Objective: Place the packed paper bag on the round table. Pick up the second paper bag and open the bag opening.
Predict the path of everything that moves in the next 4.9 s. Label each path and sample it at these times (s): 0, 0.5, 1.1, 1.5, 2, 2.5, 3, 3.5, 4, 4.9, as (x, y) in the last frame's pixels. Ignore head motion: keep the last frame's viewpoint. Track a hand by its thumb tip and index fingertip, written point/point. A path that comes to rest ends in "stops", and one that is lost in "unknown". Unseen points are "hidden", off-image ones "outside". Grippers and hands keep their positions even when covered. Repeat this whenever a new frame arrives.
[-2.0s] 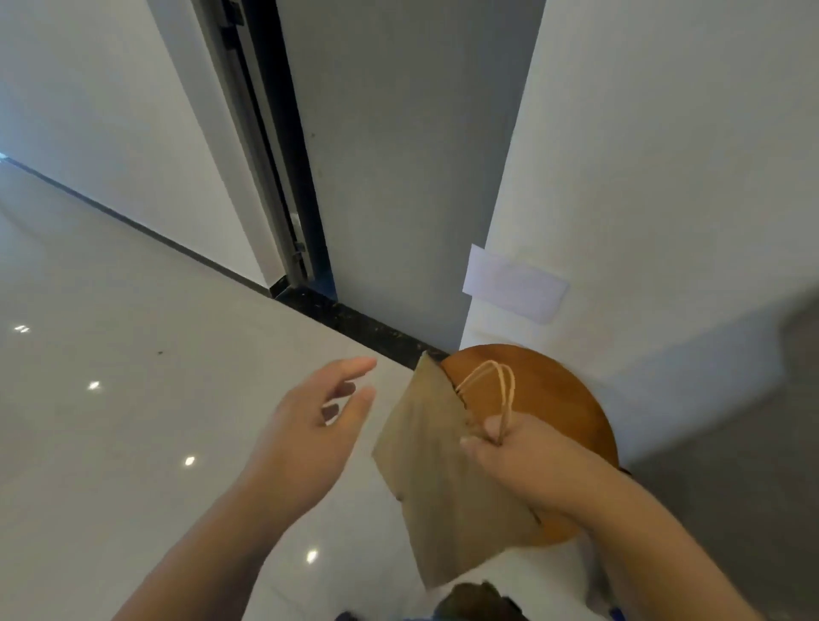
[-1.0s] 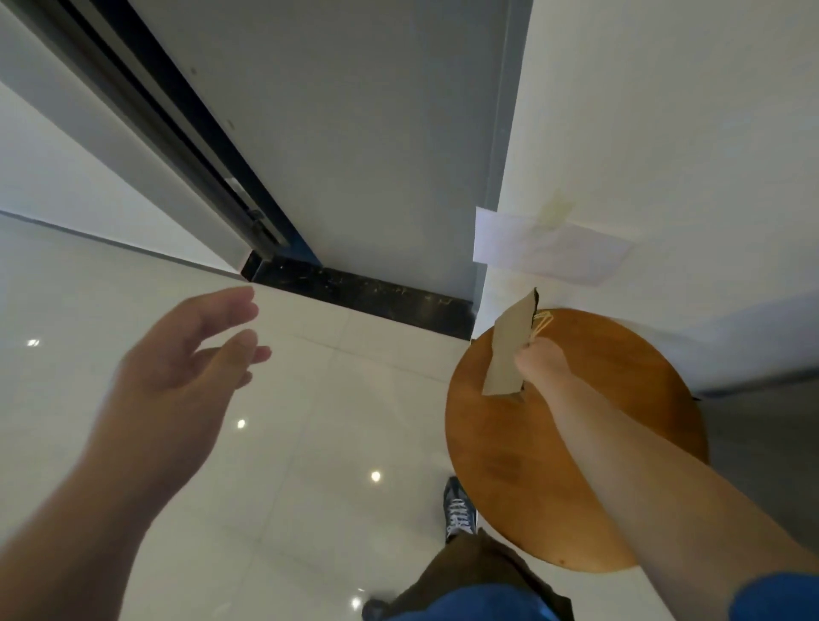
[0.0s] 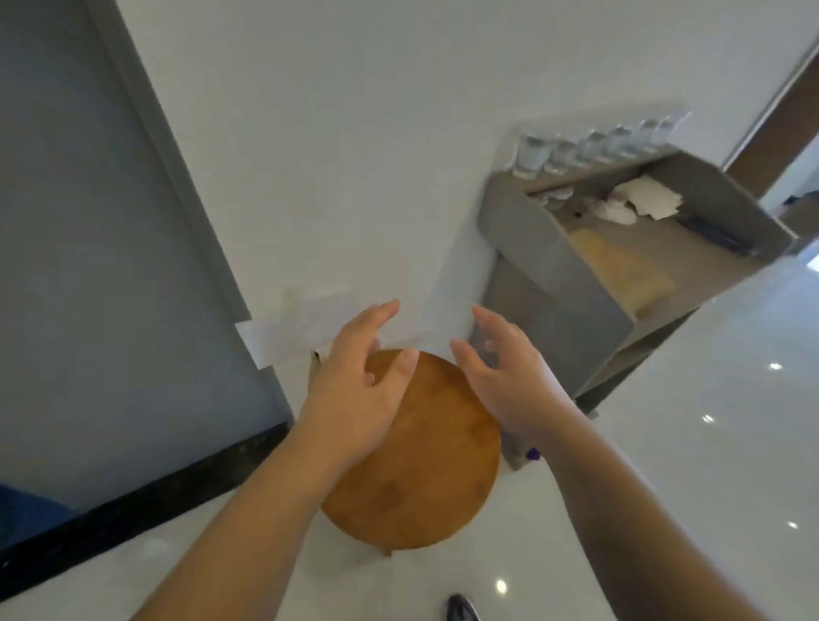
brown paper bag: (621, 269) (621, 269) (621, 269) (613, 258) (660, 201) (675, 181) (676, 198) (735, 165) (735, 156) (737, 175)
left hand: (413, 344)/(398, 297) (702, 351)/(688, 322) (708, 305)/(689, 266) (673, 300)/(642, 263) (671, 195)/(668, 187) (691, 153)/(671, 148) (665, 182)/(673, 171) (733, 163)/(658, 179) (711, 176)/(679, 193) (749, 154)/(714, 183)
right hand: (452, 337)/(473, 301) (782, 361)/(784, 338) (776, 322)/(768, 300) (741, 256)/(728, 248) (675, 223)/(661, 224) (718, 138)/(688, 160) (711, 170)/(686, 177) (792, 113)/(758, 140) (788, 109)/(779, 114) (756, 160)/(742, 145)

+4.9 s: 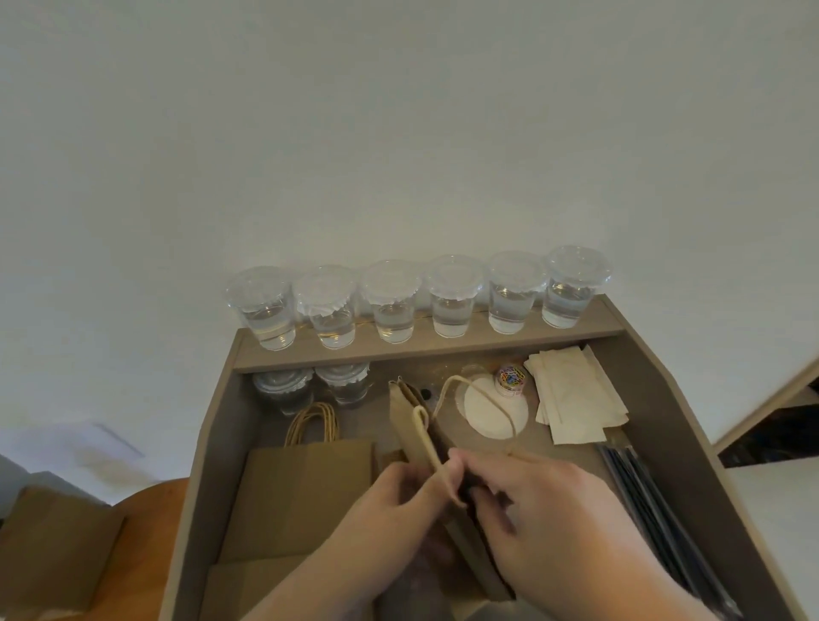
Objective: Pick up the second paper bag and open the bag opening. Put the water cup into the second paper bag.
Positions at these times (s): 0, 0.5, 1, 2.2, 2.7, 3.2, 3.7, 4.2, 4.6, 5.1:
brown paper bag: (442, 499) (467, 525) (481, 515) hidden hidden (296, 510) (401, 497) (509, 519) (511, 551) (509, 520)
lidded plastic water cup: (344, 382) (344, 382) (344, 382) (344, 382) (353, 385) (471, 459) (523, 440) (550, 392) (512, 462) (478, 509)
left hand: (466, 463)/(445, 478) (434, 500)/(435, 510) (473, 507)/(460, 517) unknown
right hand: (464, 490)/(431, 443) (518, 507)/(484, 524) (465, 498)/(460, 485) (409, 406)/(410, 391) (345, 409)/(359, 381) (462, 504)/(478, 413) (505, 450)/(513, 392) (534, 448)/(503, 313) (502, 527)/(475, 413) (497, 532)/(478, 480)

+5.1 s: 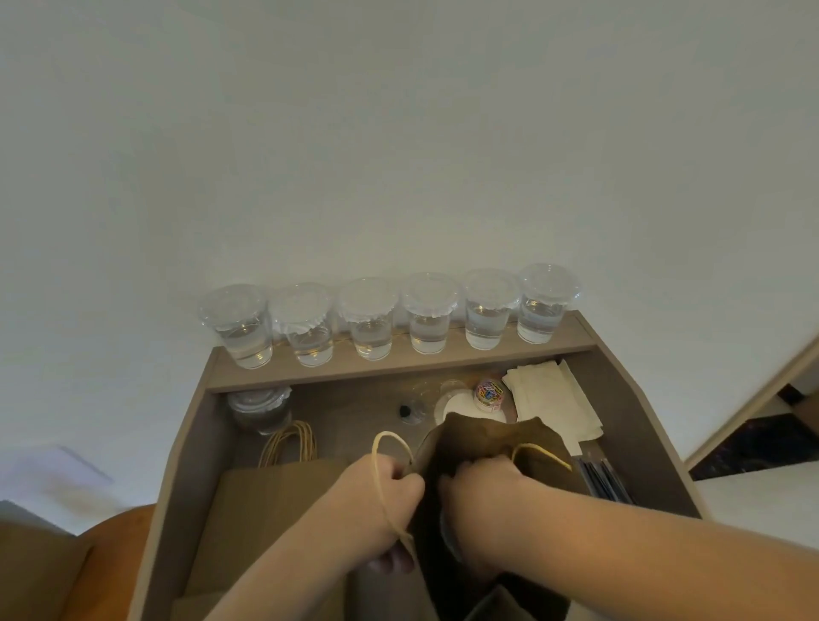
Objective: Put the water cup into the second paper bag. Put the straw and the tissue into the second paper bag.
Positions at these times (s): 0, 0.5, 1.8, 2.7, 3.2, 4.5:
brown paper bag: (480, 538) (474, 541) (470, 540) (466, 539) (460, 535) (482, 502)
lidded plastic water cup: (452, 528) (460, 505) stops
wrapped black straw: hidden hidden hidden (626, 510) (521, 527) hidden
left hand: (409, 489)/(416, 505) (399, 490)/(408, 490) (415, 484)/(421, 468) (412, 483)/(409, 470) (412, 480)/(408, 464) (401, 503)/(395, 435)
right hand: (470, 551)/(453, 498) (475, 486)/(480, 464) (595, 518)/(602, 516) (618, 510)/(620, 521) (376, 580)/(356, 528) (522, 403)/(497, 409)

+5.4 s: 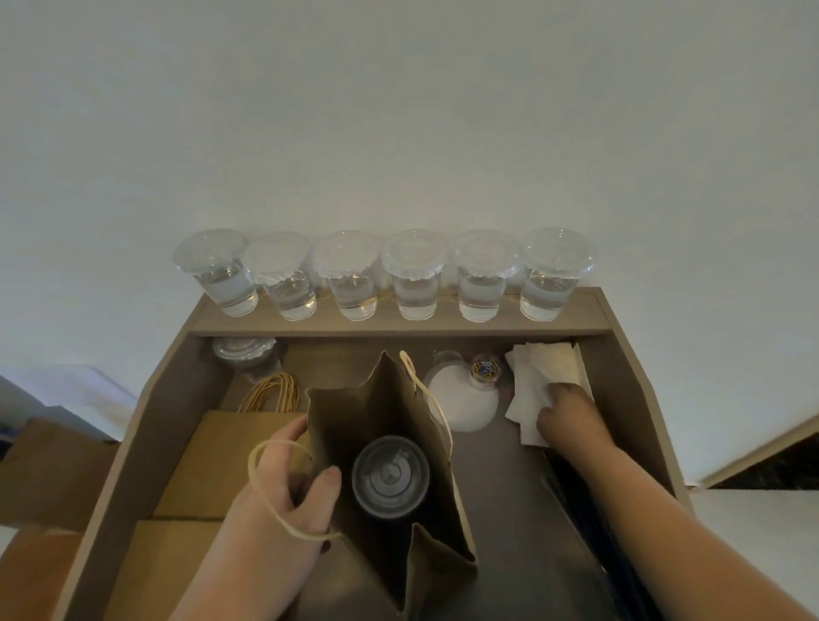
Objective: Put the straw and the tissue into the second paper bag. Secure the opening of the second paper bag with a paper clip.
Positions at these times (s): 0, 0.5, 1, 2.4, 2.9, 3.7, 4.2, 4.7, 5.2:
brown paper bag: (390, 493) (393, 495) (393, 522) (402, 492) (386, 485) (392, 483) (385, 498) (388, 513) (417, 530)
lidded plastic water cup: (390, 476) (390, 476) (390, 476) hidden (376, 457) hidden hidden hidden hidden
white tissue: (550, 378) (500, 389) (387, 415) (415, 466) hidden hidden hidden hidden hidden
left hand: (339, 468)/(313, 414) (339, 465)/(312, 408) (337, 479)/(322, 406) (309, 495)/(326, 471) (329, 510)/(324, 421) (347, 450)/(355, 431) (342, 446)/(352, 436) (349, 492)/(353, 454) (358, 583)/(358, 449)

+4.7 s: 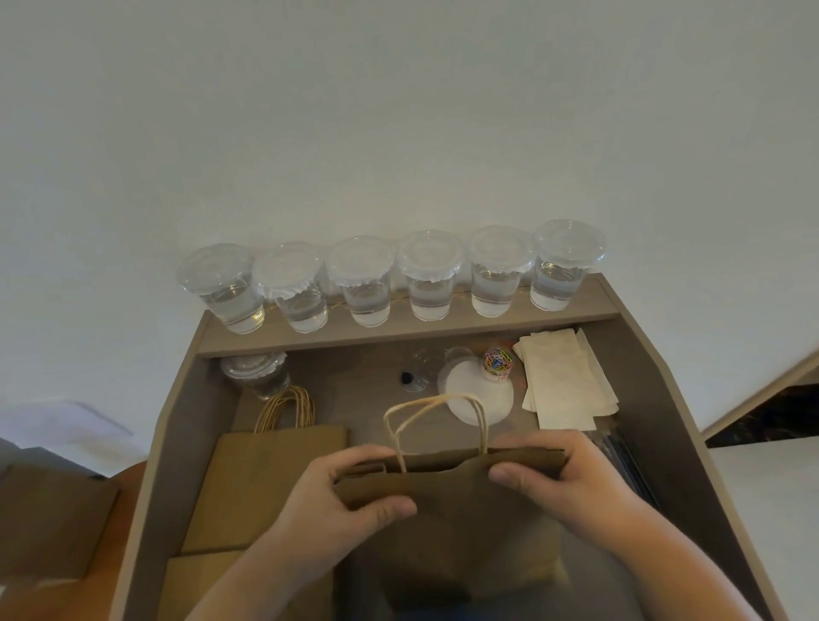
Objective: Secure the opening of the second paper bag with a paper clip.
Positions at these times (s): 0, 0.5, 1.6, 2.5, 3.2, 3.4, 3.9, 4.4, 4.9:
brown paper bag: (458, 519) (474, 529) (453, 516) (457, 523) (457, 523) (466, 523) (460, 532) (454, 525) (449, 511)
left hand: (417, 502)/(406, 463) (430, 591)/(405, 457) (406, 498)/(412, 476) (414, 602)/(389, 536) (400, 539)/(401, 502) (392, 527)/(396, 502) (425, 523)/(419, 441) (408, 483)/(416, 457) (401, 488)/(401, 454)
right hand: (491, 469)/(480, 448) (517, 566)/(518, 499) (510, 490)/(498, 494) (520, 590)/(512, 541) (521, 553)/(514, 521) (539, 523)/(530, 494) (524, 490)/(505, 404) (504, 462)/(495, 451) (511, 364)/(499, 362)

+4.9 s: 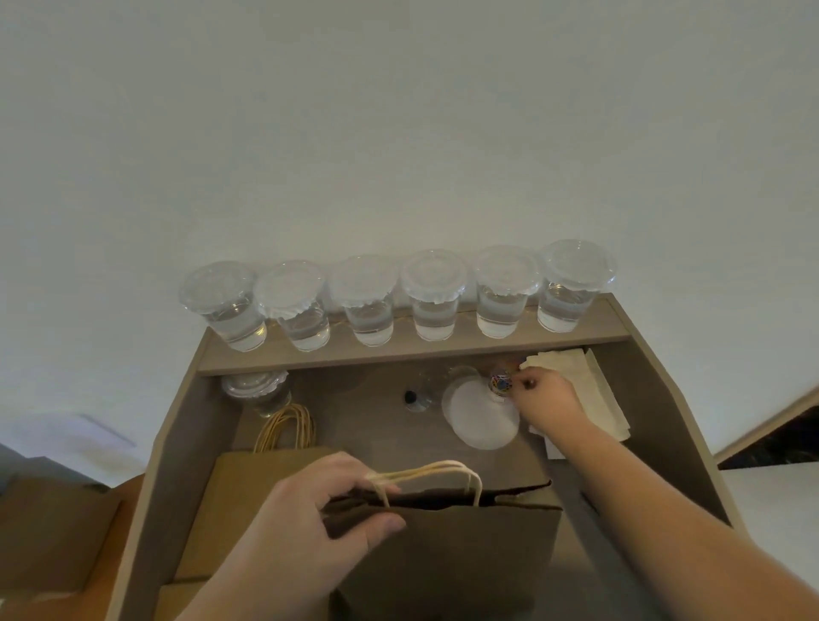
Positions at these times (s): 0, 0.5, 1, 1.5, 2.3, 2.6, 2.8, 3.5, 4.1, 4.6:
brown paper bag: (448, 551) (448, 538) (453, 546) (436, 578) (436, 578) (436, 578) (436, 578) (442, 582) (437, 584) (443, 579)
small pink paper clip: hidden hidden (512, 386) (485, 398) (432, 453) (481, 421) (488, 405) (436, 512) stops
left hand: (397, 527)/(399, 489) (396, 516)/(399, 483) (347, 540)/(400, 472) (399, 427)/(426, 408) (428, 455)/(435, 477) (371, 442)/(416, 408) (318, 556)/(349, 379) (445, 534)/(446, 512) (432, 525)/(438, 510) (435, 523)/(441, 510)
right hand: (517, 386)/(504, 383) (498, 376)/(494, 381) (518, 387)/(506, 388) (504, 406)/(486, 397) (432, 474)/(409, 439) (474, 429)/(468, 426) (478, 410)/(478, 423) (436, 509)/(435, 516) (433, 512)/(428, 505) (432, 506)/(430, 502)

